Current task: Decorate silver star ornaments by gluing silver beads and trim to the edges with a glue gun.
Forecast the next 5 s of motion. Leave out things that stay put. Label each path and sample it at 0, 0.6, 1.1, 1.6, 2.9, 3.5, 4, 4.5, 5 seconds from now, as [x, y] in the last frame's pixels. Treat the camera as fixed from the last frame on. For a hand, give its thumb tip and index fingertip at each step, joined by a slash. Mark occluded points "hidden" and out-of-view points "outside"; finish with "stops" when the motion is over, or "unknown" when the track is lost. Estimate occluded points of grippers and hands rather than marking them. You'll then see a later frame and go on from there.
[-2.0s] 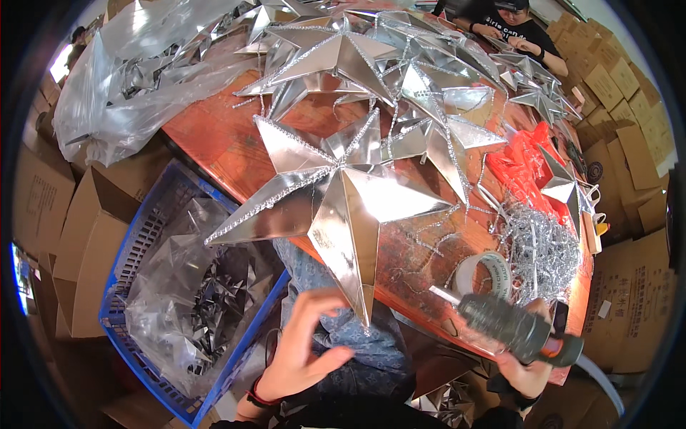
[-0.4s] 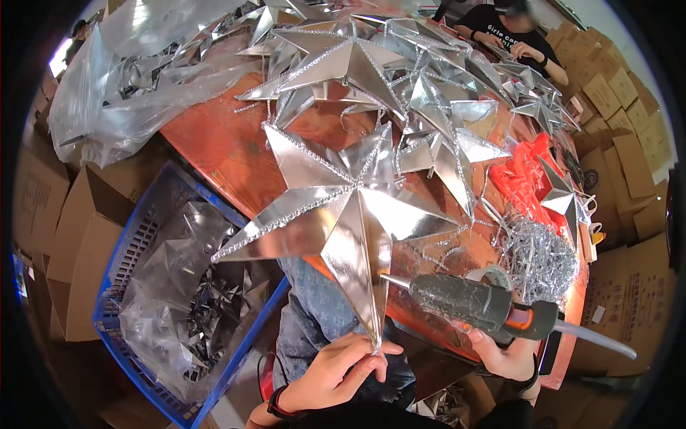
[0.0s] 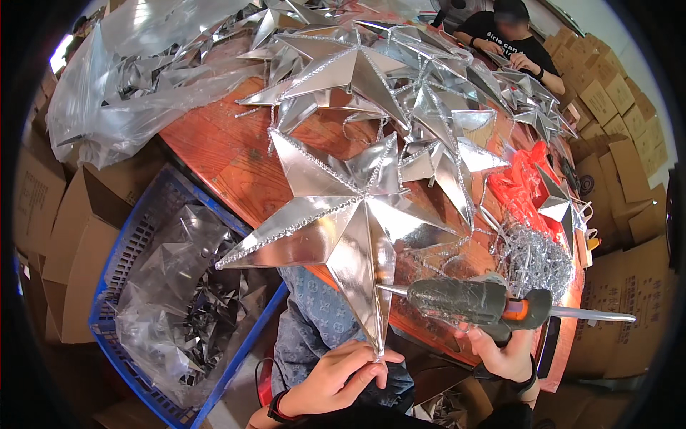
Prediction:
large silver star ornament: [363, 198] [363, 200] [365, 200] [363, 201] [341, 197] [365, 204] [365, 204] [365, 204] [360, 200]
dark green glue gun: [477, 304] [497, 282] [469, 214] [465, 217] [505, 295] [496, 302] stops
silver bead strand: hidden hidden hidden hidden hidden hidden [365, 354] [384, 385] [411, 383]
left hand: [378, 365]/[390, 359] [376, 361]/[386, 359] [380, 372]/[379, 370] [375, 368]/[375, 365] [361, 354]/[363, 356] [375, 361]/[359, 378] [379, 375]/[367, 398] [377, 405]/[370, 409] [354, 320]/[389, 332]
right hand: [468, 332]/[470, 310] [482, 320]/[498, 284] [460, 261]/[462, 242] [467, 254]/[464, 253] [507, 312]/[506, 311] [501, 351]/[504, 347] [392, 393]/[396, 382] [416, 420]/[422, 427] outside/[500, 428]

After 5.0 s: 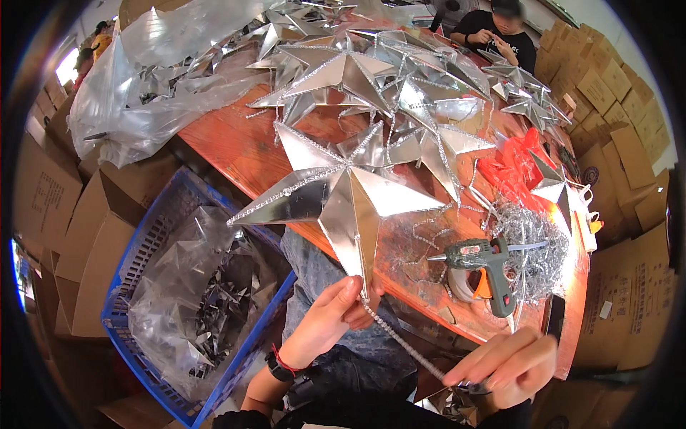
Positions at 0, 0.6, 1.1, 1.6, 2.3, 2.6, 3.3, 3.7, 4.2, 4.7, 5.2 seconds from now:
large silver star ornament: [348, 165] [349, 164] [348, 166] [345, 166] [350, 168] [351, 168] [327, 176] [347, 173] [347, 171] [322, 149] [354, 170]
silver bead strand: [405, 345] [394, 232] [365, 227] [363, 234] [363, 230] [363, 231] [342, 245] [356, 238] [353, 237] [386, 136] [381, 141]
left hand: [347, 276]/[383, 294] [353, 277]/[381, 296] [349, 282]/[366, 303] [356, 242]/[358, 211] [357, 227]/[356, 203] [357, 226]/[356, 203] [328, 227]/[329, 209] [318, 298]/[317, 290] [374, 257]/[318, 228] [285, 242]/[258, 215] [275, 224]/[270, 189]
right hand: [490, 391]/[494, 382] [416, 162]/[413, 165] [359, 163]/[358, 163] [355, 168]/[356, 163] [366, 162]/[360, 159] [365, 165]/[355, 160] [461, 191]/[466, 198] [511, 394]/[502, 400] [373, 371]/[370, 372] [370, 374]/[365, 373] [366, 372]/[364, 370]

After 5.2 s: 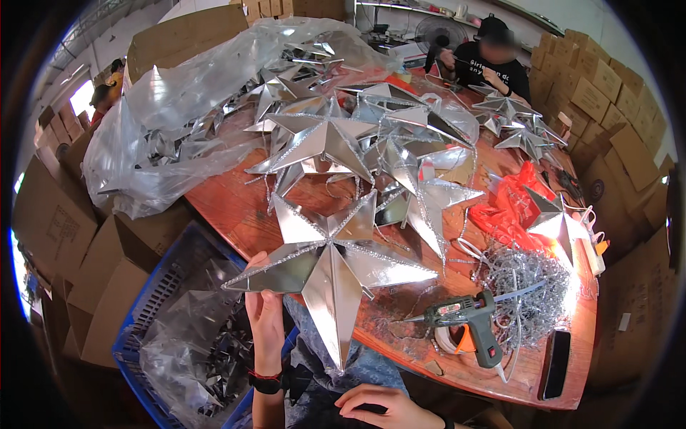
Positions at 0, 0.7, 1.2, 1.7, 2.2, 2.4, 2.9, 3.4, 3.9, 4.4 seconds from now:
dark green glue gun: [464, 312] [464, 312] [464, 312] [464, 312] [464, 312] [464, 312] [463, 310] [474, 364] [432, 392] [436, 379]
silver bead strand: hidden [343, 367] [343, 367] [343, 367] [343, 367] [343, 367] [342, 372] [341, 376] [339, 380] [327, 370]
left hand: [265, 291]/[262, 258] [256, 301]/[253, 275] [340, 411]/[323, 384] [356, 387]/[354, 388] [203, 363]/[207, 364] [195, 382]/[193, 381] [193, 376]/[188, 378] [324, 371]/[337, 380] [344, 411]/[339, 390] [304, 367]/[303, 361]
right hand: [351, 418]/[349, 415] [392, 397]/[408, 379] [386, 392]/[402, 377] [382, 393]/[391, 383] [509, 351]/[508, 348] [513, 333]/[510, 325] [482, 334]/[493, 322] [464, 387]/[483, 352] [432, 403]/[440, 380] [435, 394]/[434, 375]

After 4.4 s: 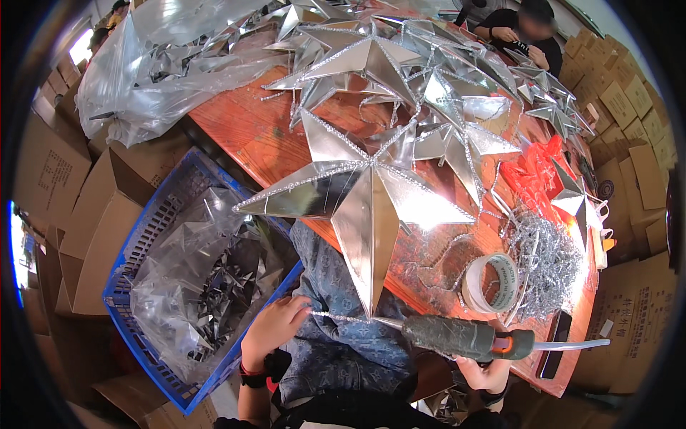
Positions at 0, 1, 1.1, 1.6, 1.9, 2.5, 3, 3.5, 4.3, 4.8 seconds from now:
dark green glue gun: [466, 339] [477, 267] [477, 267] [476, 270] [489, 247] [471, 194] [469, 193] [470, 200] [473, 222] [529, 260]
left hand: [309, 311]/[307, 304] [214, 287]/[222, 281] [212, 288]/[220, 282] [219, 289]/[227, 283] [236, 289]/[243, 286] [269, 287]/[272, 287] [268, 286]/[271, 287] [268, 287]/[271, 288] [269, 286]/[272, 287] [265, 267]/[271, 269]
right hand: [451, 355]/[457, 335] [465, 314]/[487, 271] [463, 314]/[487, 272] [462, 315]/[489, 272] [473, 296]/[495, 261] [469, 230]/[466, 244] [470, 231]/[464, 250] [469, 240]/[467, 262] [464, 268]/[477, 246] [502, 298]/[514, 273]

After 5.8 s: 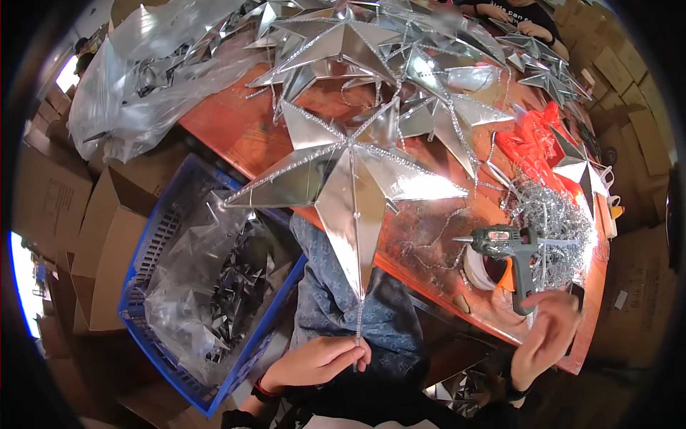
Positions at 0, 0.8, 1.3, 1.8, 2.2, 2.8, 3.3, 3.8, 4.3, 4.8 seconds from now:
silver bead strand: [359, 332] [360, 321] [404, 361] [435, 271] [371, 217] [364, 218] stops
left hand: [360, 354]/[364, 361] [364, 351]/[372, 365] [329, 274]/[393, 270] [344, 255]/[384, 280] [347, 253]/[387, 280] [311, 258]/[320, 259] [353, 235]/[353, 201] [356, 228]/[351, 193] [352, 225]/[351, 193] [351, 224]/[350, 193]
right hand: [536, 315]/[539, 304] [390, 372]/[368, 359] outside [530, 226]/[538, 223] [365, 132]/[368, 131] [357, 146]/[364, 145] [356, 151]/[362, 148] [358, 147]/[364, 142] [362, 132]/[367, 133] [368, 135]/[369, 138]

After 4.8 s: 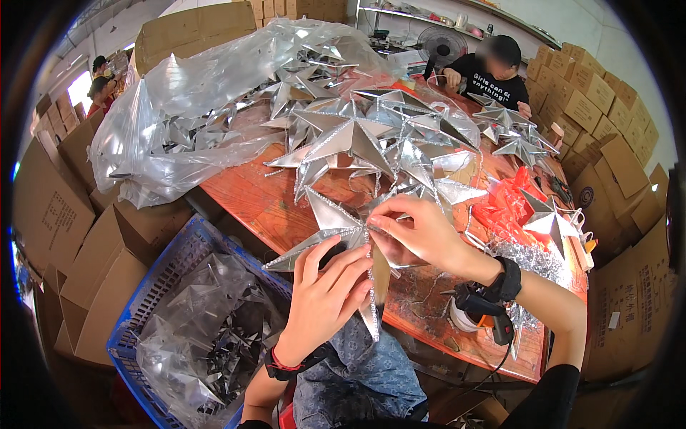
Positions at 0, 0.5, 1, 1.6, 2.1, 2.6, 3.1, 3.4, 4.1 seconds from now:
large silver star ornament: [364, 227] [360, 228] [360, 228] [353, 232] [346, 236] [328, 242] [372, 260] [388, 253] [477, 288]
silver bead strand: hidden [375, 208] [375, 208] [373, 209] [371, 206] [361, 173] [399, 152] [413, 158] hidden
silver bead strand: [372, 283] [365, 283] [365, 283] [357, 288] [350, 295] [335, 311] [372, 332] [383, 324] hidden
left hand: [366, 285]/[366, 262] [338, 291]/[342, 267] [300, 258]/[296, 220] [327, 281]/[315, 238] [314, 278]/[309, 249] [299, 272]/[294, 227] [342, 283]/[346, 223] [356, 277]/[361, 218] [423, 279]/[444, 235]
right hand: [379, 220]/[378, 221] [457, 324]/[458, 322] [382, 401]/[380, 399] [377, 397]/[377, 397] [410, 413]/[411, 414] [404, 397]/[403, 391] [501, 359]/[489, 363] [511, 363]/[507, 362] [518, 326]/[550, 277]

